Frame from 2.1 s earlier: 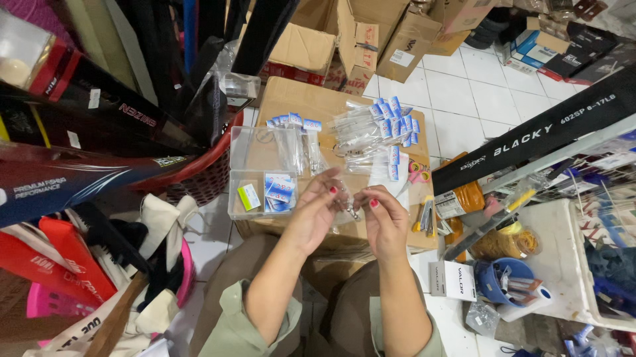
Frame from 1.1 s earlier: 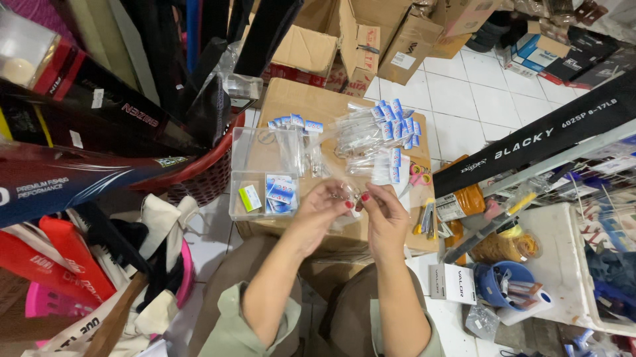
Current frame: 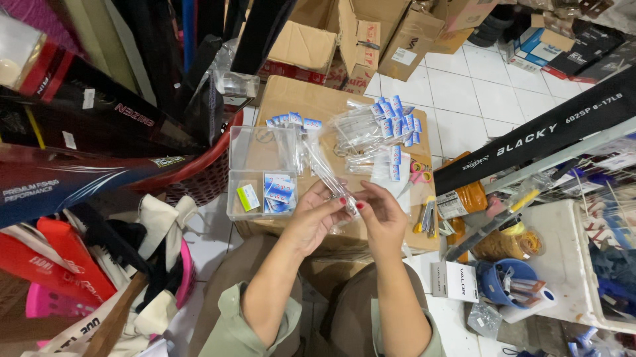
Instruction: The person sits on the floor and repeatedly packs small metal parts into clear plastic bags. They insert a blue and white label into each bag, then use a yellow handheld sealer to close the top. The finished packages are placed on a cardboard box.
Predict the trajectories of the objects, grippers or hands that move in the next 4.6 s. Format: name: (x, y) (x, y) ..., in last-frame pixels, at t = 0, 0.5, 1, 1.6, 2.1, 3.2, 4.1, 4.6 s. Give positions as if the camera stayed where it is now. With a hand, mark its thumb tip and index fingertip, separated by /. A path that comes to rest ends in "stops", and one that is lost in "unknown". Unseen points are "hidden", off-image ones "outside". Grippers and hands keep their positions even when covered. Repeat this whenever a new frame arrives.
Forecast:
narrow clear plastic bag with metal parts: (333, 182) (345, 199) (337, 178) (334, 193) (333, 196) (322, 190) (330, 180) (327, 179)
left hand: (343, 199)/(346, 184) (339, 190)/(341, 186) (332, 198)/(340, 183) (336, 191)/(333, 181) (333, 187)/(331, 179) (296, 174)/(299, 160) (333, 191)/(327, 178) (332, 189)/(327, 179)
right hand: (358, 201)/(362, 184) (355, 198)/(362, 196) (358, 197)/(359, 185) (340, 207)/(347, 184) (342, 204)/(353, 175) (353, 199)/(357, 188) (357, 197)/(352, 186) (347, 199)/(356, 180)

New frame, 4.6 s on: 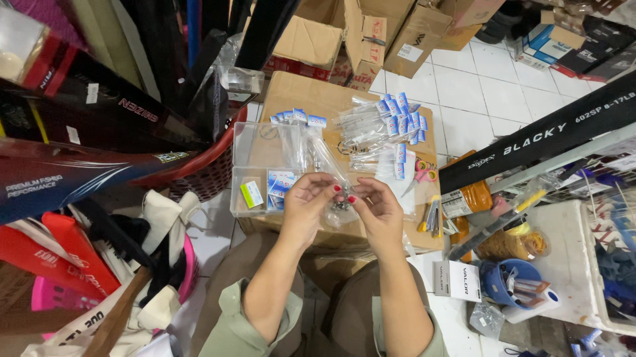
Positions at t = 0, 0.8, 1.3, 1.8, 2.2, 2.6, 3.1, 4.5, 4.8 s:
narrow clear plastic bag with metal parts: (332, 177) (359, 201) (349, 201) (329, 196) (271, 176) (265, 172) (317, 194) (342, 208) (342, 210)
blue and white label card: (281, 182) (281, 182) (281, 182) (281, 182) (281, 182) (280, 186) (369, 179) (363, 191) (360, 192)
left hand: (337, 187)/(332, 177) (352, 208)/(354, 201) (352, 204)/(354, 186) (323, 189)/(324, 184) (259, 166)/(255, 164) (254, 163)/(252, 161) (317, 184)/(317, 175) (346, 200)/(345, 194) (349, 203)/(347, 193)
right hand: (352, 197)/(361, 179) (367, 192)/(371, 193) (356, 197)/(361, 201) (366, 191)/(362, 178) (294, 188)/(293, 178) (291, 184)/(292, 180) (361, 187)/(372, 173) (358, 196)/(370, 174) (357, 197)/(370, 177)

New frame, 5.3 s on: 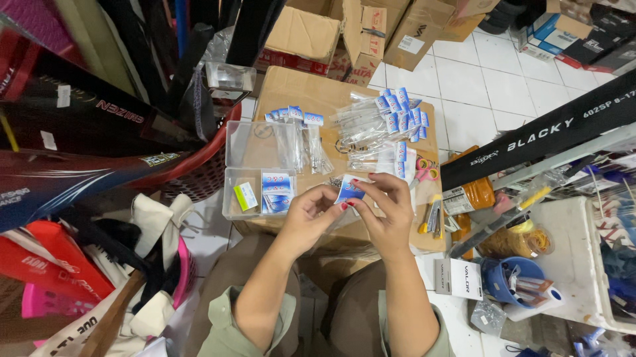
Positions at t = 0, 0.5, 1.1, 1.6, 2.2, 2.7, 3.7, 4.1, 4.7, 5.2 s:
narrow clear plastic bag with metal parts: (338, 212) (339, 213) (341, 214) (340, 215) (339, 216) (339, 220) (367, 243) (361, 241) (367, 246) (369, 248)
blue and white label card: (351, 189) (347, 196) (350, 199) (347, 200) (346, 201) (350, 203) (380, 224) (370, 221) (377, 227) (379, 230)
yellow stapler: (432, 216) (432, 216) (432, 216) (432, 216) (432, 216) (432, 216) (424, 213) (398, 212) (401, 214) (408, 216)
left hand: (345, 205)/(340, 201) (345, 209)/(343, 201) (339, 206)/(331, 190) (339, 208)/(332, 192) (338, 203)/(338, 197) (337, 203)/(339, 199) (365, 226)/(367, 222) (360, 225)/(363, 222) (366, 228)/(368, 229) (368, 232)/(371, 232)
right hand: (352, 197)/(358, 182) (352, 199)/(347, 187) (352, 201)/(348, 196) (350, 202)/(346, 196) (353, 202)/(349, 196) (365, 199)/(370, 189) (459, 183)/(428, 196) (405, 182)/(382, 211) (396, 185)/(384, 215) (395, 187)/(384, 218)

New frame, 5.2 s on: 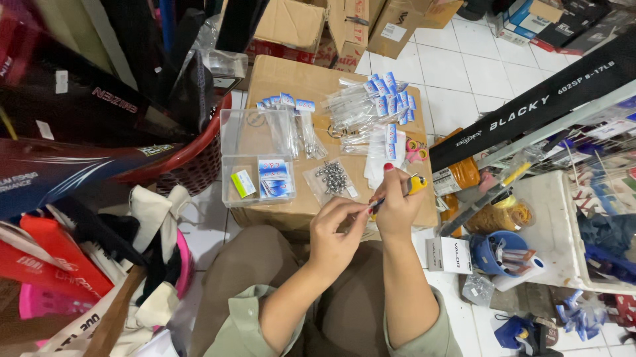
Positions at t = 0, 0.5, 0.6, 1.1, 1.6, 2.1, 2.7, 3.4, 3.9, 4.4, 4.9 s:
narrow clear plastic bag with metal parts: (368, 224) (336, 209) (333, 208) (328, 206) (326, 208) (330, 203) (339, 208) (332, 212) (360, 223) (369, 224) (344, 219)
blue and white label card: (377, 205) (345, 182) (342, 178) (336, 184) (335, 183) (337, 185) (343, 207) (343, 186) (370, 203) (379, 207) (351, 190)
yellow stapler: (402, 191) (394, 184) (379, 187) (368, 194) (380, 196) (386, 198) (390, 212) (405, 190) (402, 193) (405, 194) (428, 179)
left hand: (366, 209)/(369, 209) (333, 188)/(334, 182) (331, 186)/(330, 182) (332, 183)/(330, 183) (334, 191)/(331, 187) (336, 192)/(332, 182) (338, 202)/(340, 211) (336, 190)/(334, 184) (361, 208)/(362, 202) (367, 214)/(370, 211) (343, 198)/(342, 191)
right hand: (389, 166)/(380, 196) (386, 160)/(368, 154) (349, 185)/(352, 168) (336, 190)/(339, 186) (351, 181)/(347, 177) (356, 183)/(353, 181) (359, 196)/(364, 203) (415, 158)/(400, 169) (402, 169)/(381, 199) (401, 169)/(382, 200) (432, 158)/(419, 162)

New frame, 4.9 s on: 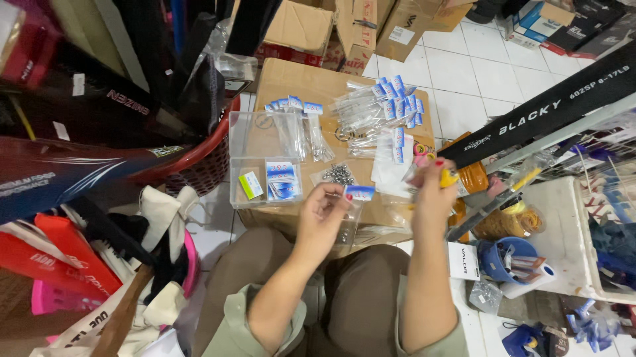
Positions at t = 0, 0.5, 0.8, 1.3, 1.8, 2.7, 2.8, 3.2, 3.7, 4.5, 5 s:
narrow clear plastic bag with metal parts: (351, 222) (344, 220) (338, 218) (333, 166) (308, 131) stops
blue and white label card: (359, 193) (346, 190) (346, 192) (350, 138) (301, 100) (309, 105) stops
yellow stapler: (435, 182) (425, 196) stops
narrow clear plastic bag: (399, 210) (399, 210) hidden hidden hidden (397, 196) (397, 194) (397, 166) (324, 172) (332, 188) (336, 179)
left hand: (349, 201)/(348, 193) (338, 191)/(334, 183) (340, 194)/(334, 184) (306, 177)/(287, 160) (270, 169)/(256, 160) (286, 171)/(274, 162) (287, 169)/(277, 161) (326, 174)/(329, 162) (313, 171)/(316, 151) (326, 173)/(322, 157) (325, 166)/(330, 160)
right hand: (440, 162)/(427, 165) (428, 202)/(441, 189) (394, 184)/(392, 167) (358, 139)/(359, 134) (308, 108)/(310, 95) (398, 182)/(400, 176) (400, 178)/(405, 174) (413, 152)/(412, 147) (367, 162)/(366, 163) (390, 152)/(397, 149) (347, 189)/(351, 153)

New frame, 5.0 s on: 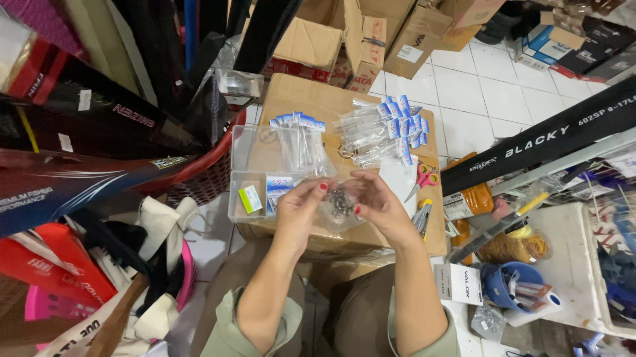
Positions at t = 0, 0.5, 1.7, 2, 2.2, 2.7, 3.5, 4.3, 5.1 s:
narrow clear plastic bag: (336, 198) (345, 193) (333, 196) (329, 202) (326, 200) (337, 207) (349, 221) (338, 213) (326, 199)
small metal swivel: hidden hidden hidden hidden (354, 208) (368, 194) (359, 210) hidden hidden
left hand: (326, 185)/(331, 179) (338, 197)/(333, 189) (333, 194)/(336, 193) (320, 190)/(318, 183) (318, 190)/(311, 186) (338, 200)/(333, 191) (359, 226)/(354, 212) (343, 203)/(341, 194) (319, 189)/(315, 177)
right hand: (347, 208)/(353, 172) (370, 184)/(370, 171) (396, 182)/(396, 171) (351, 217)/(357, 208) (357, 215)/(358, 208) (374, 193)/(371, 187) (367, 208)/(366, 203) (391, 185)/(389, 177) (355, 211)/(360, 210)

